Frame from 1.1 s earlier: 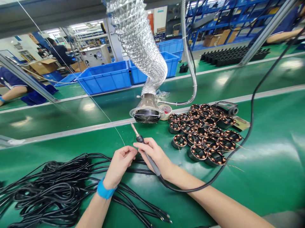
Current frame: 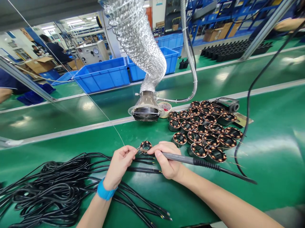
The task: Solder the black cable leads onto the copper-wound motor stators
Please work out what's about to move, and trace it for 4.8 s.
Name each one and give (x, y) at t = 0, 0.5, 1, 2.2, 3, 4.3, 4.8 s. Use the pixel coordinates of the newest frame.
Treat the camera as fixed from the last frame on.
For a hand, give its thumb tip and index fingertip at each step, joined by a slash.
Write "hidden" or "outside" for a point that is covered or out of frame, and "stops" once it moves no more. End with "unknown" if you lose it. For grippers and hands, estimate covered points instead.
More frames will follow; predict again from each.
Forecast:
gray soldering iron: (178, 158) (180, 157) (150, 154) (152, 153) (182, 179) (183, 177) (186, 179)
copper-wound motor stator: (146, 148) (146, 147) (140, 152) (143, 148) (147, 148) stops
thin silver solder wire: (91, 98) (93, 97) (89, 99) (91, 98) (100, 97) (106, 100) (106, 98)
right hand: (157, 151)/(148, 155) (159, 148)/(150, 152) (143, 150)/(135, 140) (146, 148)/(139, 140) (163, 167)/(156, 167) (163, 164)/(156, 164) (165, 165)/(158, 164)

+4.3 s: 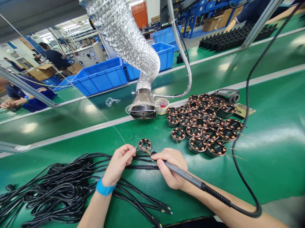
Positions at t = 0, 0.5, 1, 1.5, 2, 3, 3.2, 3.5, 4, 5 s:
gray soldering iron: (178, 171) (181, 173) (183, 175) (184, 178) (177, 154) (154, 153) (150, 148) (149, 147) (152, 144) (155, 143)
copper-wound motor stator: (178, 134) (178, 134) (178, 134) (178, 134) (178, 134) (148, 148) (142, 143) (142, 143) (144, 141) (147, 140)
black cable with branched leads: (106, 159) (106, 159) (108, 158) (107, 157) (103, 157) (113, 153) stops
thin silver solder wire: (90, 101) (89, 98) (93, 95) (95, 95) (94, 92) (44, 79) (44, 79) (44, 79) (79, 86) (93, 93)
left hand: (136, 148)/(135, 154) (136, 148)/(136, 154) (141, 148)/(140, 152) (137, 144)/(138, 149) (135, 139)/(135, 145) (143, 142)/(144, 150) (144, 147)/(142, 154) (141, 148)/(139, 155) (137, 139)/(138, 143) (142, 138)/(143, 142)
right hand: (159, 160)/(152, 160) (161, 161)/(153, 159) (163, 162)/(155, 161) (163, 164)/(156, 163) (172, 145)/(165, 139) (155, 154)/(141, 141) (150, 152)/(137, 139) (148, 147)/(137, 139) (149, 146)/(141, 137) (149, 146)/(144, 134)

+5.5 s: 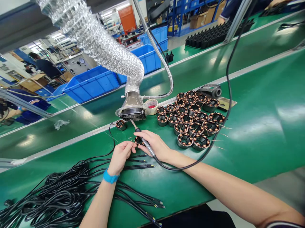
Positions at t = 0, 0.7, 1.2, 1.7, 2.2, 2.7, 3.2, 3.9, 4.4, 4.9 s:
gray soldering iron: (146, 142) (147, 143) (147, 142) (142, 150) (141, 151) (141, 150) (141, 150) (143, 147) (154, 140) (153, 140)
copper-wound motor stator: (139, 141) (138, 140) (138, 141) (135, 145) (134, 145) (134, 146) (134, 146) (135, 141) (135, 143) (135, 144)
black cable with branched leads: (105, 156) (100, 157) (96, 157) stops
thin silver solder wire: (79, 114) (62, 98) (62, 98) (62, 98) (62, 98) (62, 98) (62, 98) (73, 102) (70, 101) (69, 103)
left hand: (135, 141)/(137, 146) (139, 161)/(135, 157) (130, 154)/(126, 157) (129, 150)/(133, 150) (131, 149)/(134, 152) (133, 150)/(134, 153) (133, 152)/(133, 157) (125, 143)/(123, 148) (125, 142)/(124, 145) (126, 142)/(124, 145)
right hand: (140, 146)/(134, 134) (140, 144)/(135, 133) (140, 145)/(135, 134) (133, 147)/(127, 139) (136, 148)/(127, 143) (131, 153)/(127, 140) (133, 150)/(127, 142) (137, 143)/(130, 138) (138, 140)/(135, 140) (138, 140)/(135, 140)

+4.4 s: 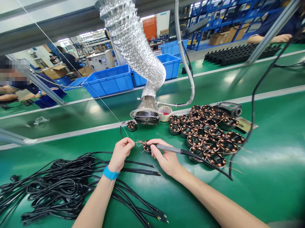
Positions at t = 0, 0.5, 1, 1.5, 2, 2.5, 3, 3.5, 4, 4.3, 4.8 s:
gray soldering iron: (168, 148) (167, 148) (169, 148) (170, 148) (152, 147) (145, 151) (146, 152) (167, 154) (170, 147) (168, 147) (171, 148)
thin silver solder wire: (98, 96) (96, 97) (97, 97) (97, 97) (90, 91) (85, 92) (88, 95) (93, 98) (94, 99) (95, 99) (96, 100)
left hand: (135, 144)/(133, 146) (136, 144)/(134, 147) (136, 144)/(134, 146) (136, 144)/(134, 146) (137, 144)/(135, 148) (138, 146)/(136, 151) stops
right hand: (152, 145)/(148, 144) (152, 145)/(148, 144) (153, 144)/(149, 143) (153, 144)/(149, 143) (144, 143)/(138, 140) (141, 146)/(131, 139) (142, 147)/(134, 141) (152, 150)/(147, 151) (155, 143)/(149, 146) stops

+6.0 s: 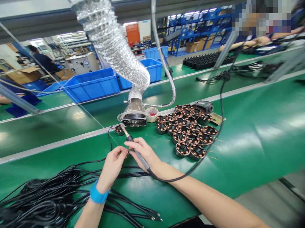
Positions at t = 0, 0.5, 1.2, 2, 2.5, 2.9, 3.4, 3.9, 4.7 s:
gray soldering iron: (138, 153) (135, 153) (142, 151) (167, 163) (163, 163) (166, 162) (165, 162) (166, 162) (168, 163)
thin silver solder wire: (82, 107) (89, 109) (84, 107) (81, 108) (82, 107) (82, 107) stops
left hand: (130, 148)/(128, 155) (134, 154)/(130, 159) (130, 149)/(128, 155) (132, 151)/(130, 157) stops
right hand: (133, 152)/(125, 144) (134, 158)/(125, 148) (138, 150)/(131, 142) (151, 156)/(146, 157) (147, 157)/(142, 159) (150, 155)/(145, 156) (149, 155)/(144, 156) (151, 155)/(145, 156) (152, 155)/(146, 156)

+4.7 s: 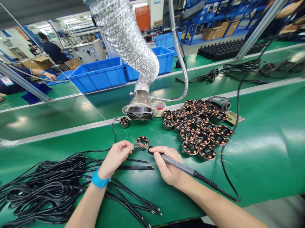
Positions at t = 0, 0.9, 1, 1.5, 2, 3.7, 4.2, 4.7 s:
gray soldering iron: (173, 162) (174, 164) (175, 164) (174, 166) (191, 162) hidden hidden (189, 147)
copper-wound motor stator: (124, 122) (124, 122) (124, 122) (124, 122) (124, 122) (118, 97) (108, 97) (108, 97)
black cable with branched leads: (102, 151) (101, 152) (101, 152) (101, 152) (101, 152) (84, 138) (74, 149) (54, 114)
thin silver solder wire: (88, 99) (89, 99) (89, 98) (87, 97) (84, 106) hidden hidden hidden
left hand: (135, 145)/(133, 150) (133, 141)/(131, 147) (132, 140)/(131, 147) (133, 138)/(133, 143) (138, 146)/(136, 142) (124, 102)/(121, 96) (69, 136)/(75, 135) (33, 118)/(34, 114)
right hand: (157, 152)/(150, 152) (158, 154)/(151, 153) (158, 153)/(151, 153) (156, 155)/(151, 154) (182, 148)/(179, 139) unknown

